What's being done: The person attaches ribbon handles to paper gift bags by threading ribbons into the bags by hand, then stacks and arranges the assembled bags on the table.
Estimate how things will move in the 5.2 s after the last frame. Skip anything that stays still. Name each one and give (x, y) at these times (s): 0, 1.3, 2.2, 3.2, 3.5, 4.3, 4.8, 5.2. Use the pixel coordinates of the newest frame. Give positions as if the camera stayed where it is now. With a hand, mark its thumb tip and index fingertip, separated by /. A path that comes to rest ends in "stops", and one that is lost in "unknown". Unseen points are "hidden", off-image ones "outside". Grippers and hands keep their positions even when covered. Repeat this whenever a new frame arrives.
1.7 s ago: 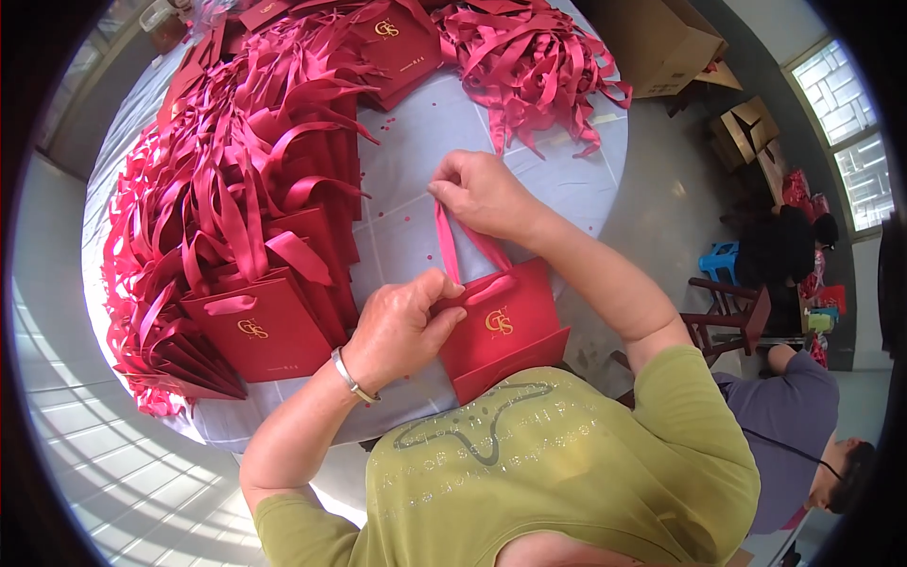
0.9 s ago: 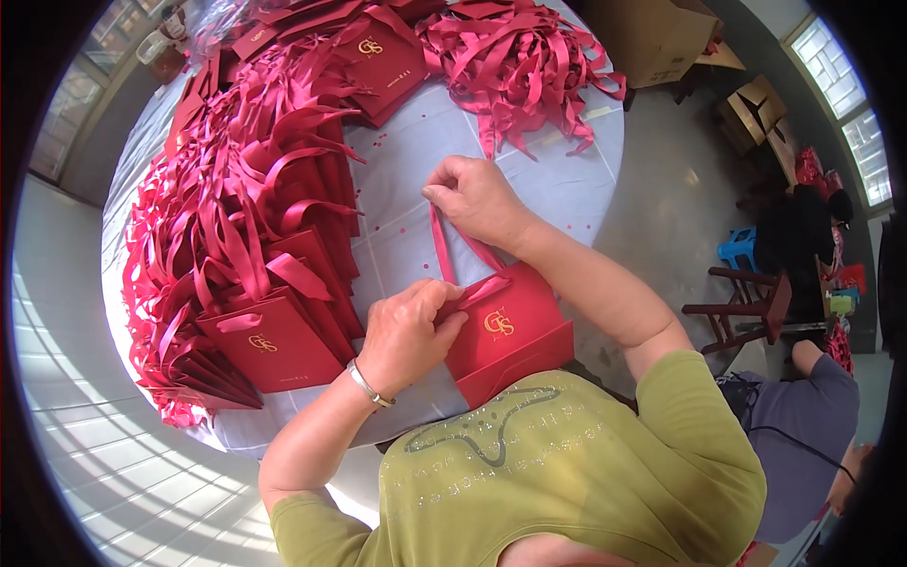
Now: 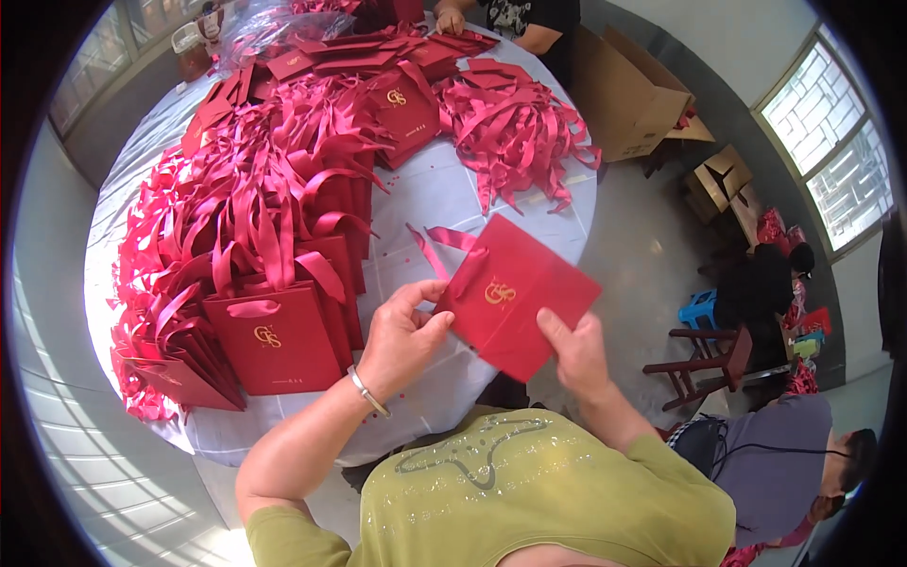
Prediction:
red paper gift bag with gold logo: (516, 296) (465, 310) (460, 336) (469, 348) (469, 352) (480, 356) (485, 366) (479, 367)
pink satin ribbon: (437, 261) (450, 229) (448, 255) (451, 263) (452, 264) (424, 272) stops
pink satin ribbon: hidden (556, 191) (509, 243) (514, 241) (517, 244) (522, 285) (524, 289) (522, 301)
left hand: (447, 316)/(444, 294) (431, 317)/(432, 289) (451, 290)/(442, 280) (457, 300)/(447, 298) (458, 302)/(450, 297) (483, 310)/(460, 306) stops
right hand: (540, 312)/(533, 299) (553, 218)/(557, 210) (478, 330)/(479, 319) (484, 300)/(483, 292) (482, 302)/(482, 296) (474, 302)/(465, 303) (477, 312)/(465, 311) (467, 306)/(457, 298)

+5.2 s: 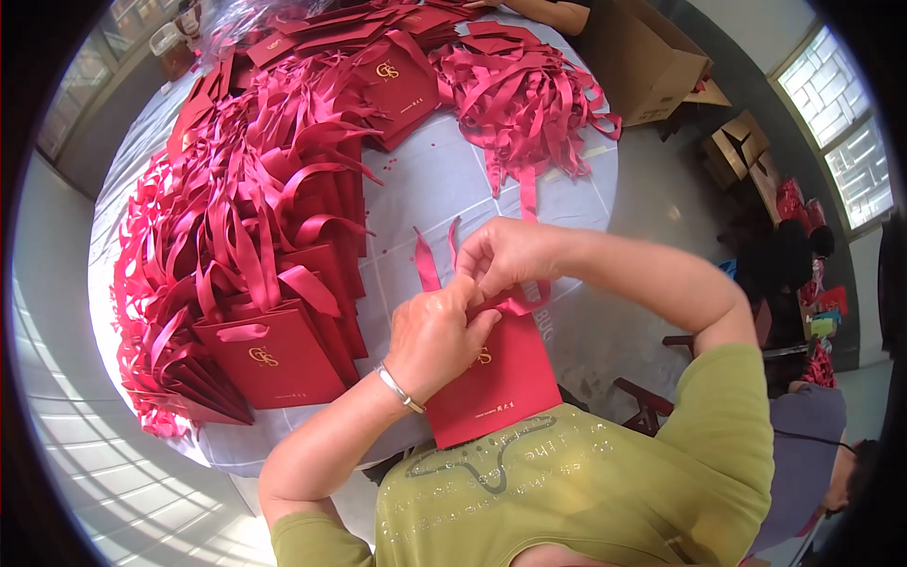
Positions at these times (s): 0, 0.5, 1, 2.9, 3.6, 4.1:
red paper gift bag with gold logo: (492, 371) (496, 372) (497, 374) (495, 372) (493, 370) (506, 354)
pink satin ribbon: (539, 295) (523, 293) (523, 293) (545, 301) (490, 300) (502, 281)
left hand: (494, 314)/(469, 307) (500, 319)/(483, 311) (503, 321)/(485, 309) (494, 312)/(478, 307) (482, 310)/(478, 301) (458, 312)/(461, 312)
right hand: (478, 302)/(467, 292) (451, 211)/(456, 201) (453, 208)/(455, 202) (628, 349)/(600, 281) (500, 303)/(494, 293) (523, 286)/(518, 273)

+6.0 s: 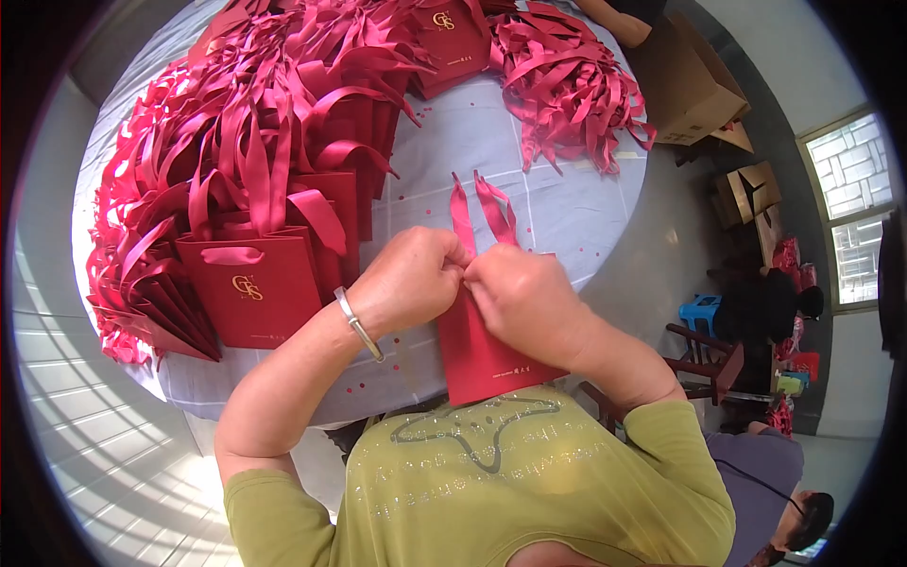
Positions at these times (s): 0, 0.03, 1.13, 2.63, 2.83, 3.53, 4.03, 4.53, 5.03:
red paper gift bag with gold logo: (496, 335) (497, 334) (509, 330) (510, 332) (509, 333) (501, 332) (437, 169) (262, 334) (262, 334)
pink satin ribbon: (505, 241) (504, 238) (528, 290) (496, 284) (495, 283) (496, 279) (511, 93) (239, 299) (239, 299)
left hand: (454, 269)/(458, 267) (453, 271)/(457, 268) (473, 283)/(470, 276) (469, 294)/(471, 269) (467, 293)/(470, 263) (465, 297)/(441, 264) (546, 425)/(569, 409) (524, 395)/(545, 379) (544, 407)/(558, 392)
right hand: (476, 285)/(484, 280) (473, 284)/(483, 277) (466, 274)/(455, 270) (473, 165)/(475, 158) (469, 168)/(475, 162) (531, 267)/(525, 260) (555, 122)/(550, 112) (380, 212)/(380, 185) (383, 275)/(379, 228)

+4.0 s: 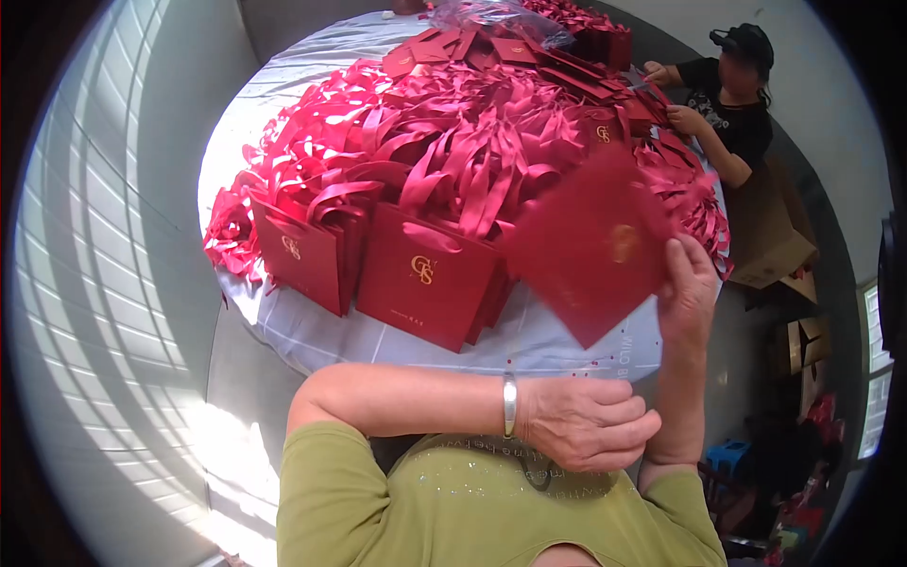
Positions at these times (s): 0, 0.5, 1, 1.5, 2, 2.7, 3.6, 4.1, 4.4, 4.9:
red paper gift bag with gold logo: (592, 247) (417, 308) (417, 308) (414, 312) (407, 311) (429, 300) stops
pink satin ribbon: (653, 213) (424, 271) (424, 271) (422, 274) (414, 272) (438, 266) stops
red paper gift bag with gold logo: hidden hidden (586, 79) (586, 79) (586, 79) (586, 79) (595, 80) (664, 105) (669, 235) (612, 262)
red paper gift bag with gold logo: hidden hidden hidden hidden hidden hidden (589, 91) (655, 115) (656, 242) (569, 252)
left hand: (610, 449)/(633, 436) (597, 427)/(619, 414) (606, 444)/(621, 432) (580, 443)/(598, 435) (580, 439)/(600, 432) (591, 401)/(594, 396) (595, 389)/(600, 383) (593, 365)/(597, 360) (589, 351)/(594, 346) (584, 344)/(590, 327)
right hand: (669, 239)/(667, 232) (546, 260)/(550, 243) (526, 307)/(535, 273) (469, 283)/(496, 273) (450, 298)/(468, 286) (644, 115)/(642, 117) (613, 79)/(618, 83) (695, 106)/(689, 100) (666, 211)/(655, 199) (632, 246)/(629, 213)

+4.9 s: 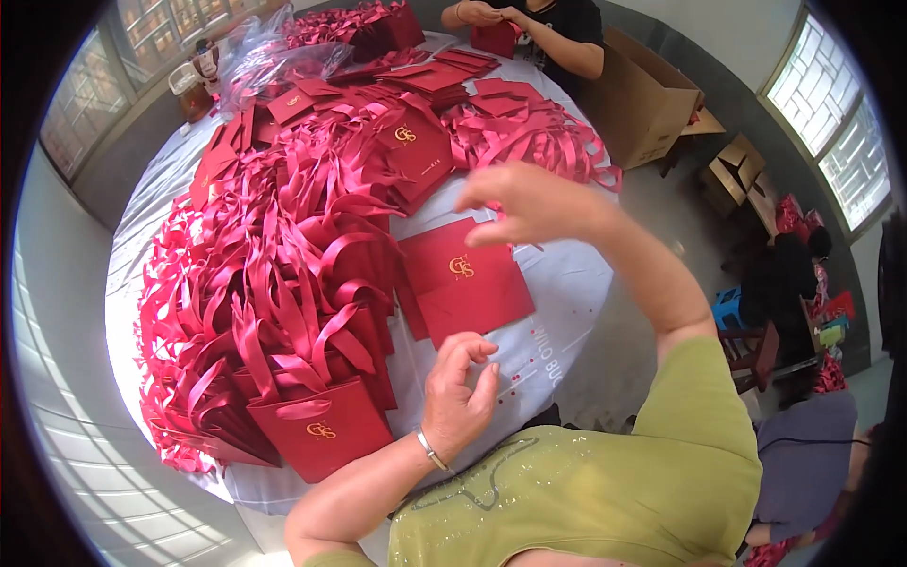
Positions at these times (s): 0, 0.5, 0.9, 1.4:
red paper gift bag with gold logo: (469, 278) (471, 280) (490, 349) (498, 349)
left hand: (492, 369)/(488, 351) (493, 374)/(471, 331) (479, 370)/(460, 325) (485, 371)/(472, 332)
right hand: (480, 248)/(460, 214) (498, 319)/(500, 269) (505, 367)/(510, 331) (503, 229)/(516, 223)

